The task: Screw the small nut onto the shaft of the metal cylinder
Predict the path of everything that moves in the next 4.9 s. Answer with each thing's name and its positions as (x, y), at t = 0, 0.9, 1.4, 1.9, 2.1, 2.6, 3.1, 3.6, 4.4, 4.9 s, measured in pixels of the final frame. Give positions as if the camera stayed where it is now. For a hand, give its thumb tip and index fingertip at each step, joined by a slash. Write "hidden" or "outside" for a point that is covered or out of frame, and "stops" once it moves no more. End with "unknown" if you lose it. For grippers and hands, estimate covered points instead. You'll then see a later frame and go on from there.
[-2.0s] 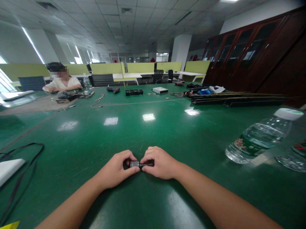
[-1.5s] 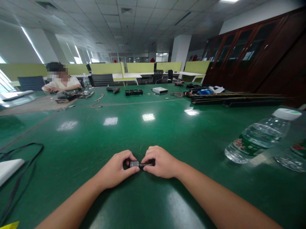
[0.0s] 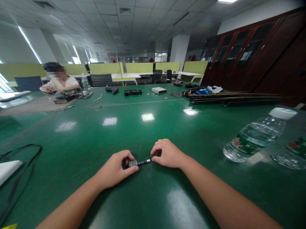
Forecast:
small dark nut: (153, 156) (142, 164) (141, 164) (142, 164) (142, 163) (143, 164) (144, 164) (147, 162) (151, 160) (153, 158)
right hand: (152, 159)/(151, 158) (143, 168)/(139, 165) (142, 168)/(139, 164) (143, 168)/(140, 165) (143, 167)/(140, 165) (144, 168)/(141, 165) (144, 169)/(143, 165) (147, 166)/(146, 164) (151, 164)/(150, 162) (154, 162)/(152, 160)

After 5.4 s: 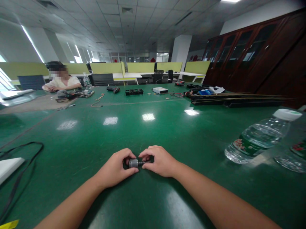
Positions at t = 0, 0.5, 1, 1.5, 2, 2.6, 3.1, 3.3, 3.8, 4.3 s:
right hand: (144, 167)/(139, 159) (142, 166)/(139, 163) (142, 166)/(139, 164) (143, 166)/(140, 164) (144, 166)/(141, 164) (146, 166)/(142, 164) (144, 169)/(143, 164) (145, 168)/(144, 164) (147, 166)/(146, 164) (149, 165)/(148, 162)

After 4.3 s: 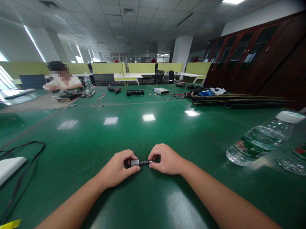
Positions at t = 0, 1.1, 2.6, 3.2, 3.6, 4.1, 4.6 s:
small dark nut: (150, 162) (155, 159) (144, 163) (144, 163) (145, 163) stops
right hand: (151, 166)/(150, 163) (156, 163)/(154, 160) (145, 167)/(142, 164) (146, 167)/(143, 165) (147, 167)/(144, 164) (146, 168)/(145, 164) (147, 167)/(147, 164)

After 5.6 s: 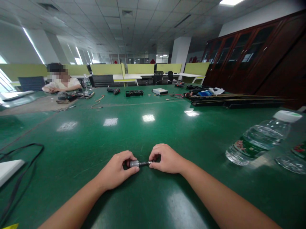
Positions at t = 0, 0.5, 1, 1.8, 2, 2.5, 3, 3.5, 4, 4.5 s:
small dark nut: (151, 162) (154, 157) (143, 165) (141, 163) (141, 164) (142, 163) (142, 161) (142, 162) (146, 162) (147, 161)
right hand: (150, 166)/(150, 164) (155, 161)/(154, 159) (143, 168)/(141, 163) (142, 166)/(140, 164) (142, 166)/(140, 164) (143, 167)/(140, 164) (143, 165)/(140, 163) (145, 166)/(143, 163) (147, 165)/(146, 162) (149, 164)/(148, 162)

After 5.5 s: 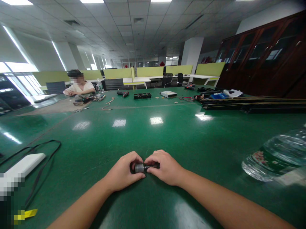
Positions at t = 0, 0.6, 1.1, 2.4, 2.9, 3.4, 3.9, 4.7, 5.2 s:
small dark nut: (147, 167) (148, 167) (149, 168) (152, 167) (154, 166) (156, 164) (158, 162) (148, 167) (148, 168)
right hand: (148, 171)/(145, 165) (149, 172)/(146, 168) (150, 171)/(148, 169) (153, 171)/(153, 168) (155, 169)/(155, 167) (157, 168)/(156, 166) (160, 165)/(159, 163) (148, 173)/(145, 168) (149, 172)/(147, 169)

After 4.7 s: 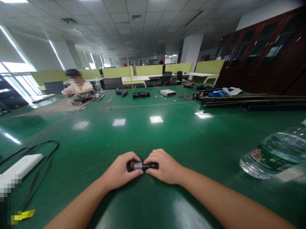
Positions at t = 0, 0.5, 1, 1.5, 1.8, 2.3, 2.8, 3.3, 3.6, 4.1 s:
small dark nut: (146, 167) (146, 167) (147, 166) (147, 167) (147, 167) (150, 166) (157, 161) (156, 163) (148, 167) (147, 166)
right hand: (146, 172)/(143, 167) (147, 172)/(145, 168) (148, 171)/(146, 168) (149, 173)/(147, 169) (149, 171)/(148, 168) (152, 170)/(151, 168) (158, 165)/(158, 164) (157, 167)/(157, 166) (151, 170)/(147, 166) (150, 170)/(146, 168)

